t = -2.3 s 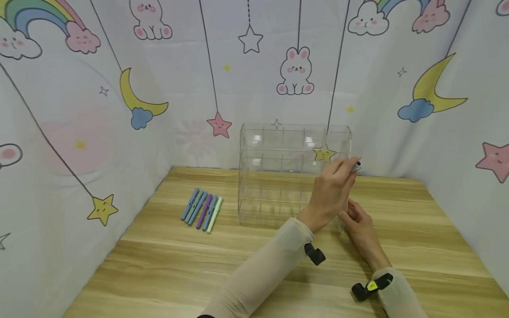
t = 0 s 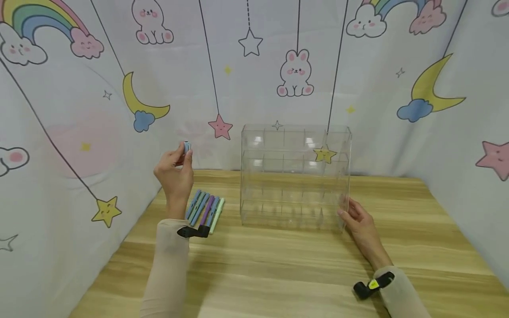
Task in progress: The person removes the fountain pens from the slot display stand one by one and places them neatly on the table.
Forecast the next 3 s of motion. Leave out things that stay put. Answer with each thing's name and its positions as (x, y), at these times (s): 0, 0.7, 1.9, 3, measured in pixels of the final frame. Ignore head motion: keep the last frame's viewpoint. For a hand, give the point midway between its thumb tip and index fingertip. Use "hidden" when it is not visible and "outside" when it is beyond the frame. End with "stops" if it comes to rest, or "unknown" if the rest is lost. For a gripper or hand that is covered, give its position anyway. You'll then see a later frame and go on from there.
light blue fountain pen: (186, 150) (182, 170) (189, 194) (192, 196)
left hand: (185, 146) (181, 166) (189, 190) (190, 186)

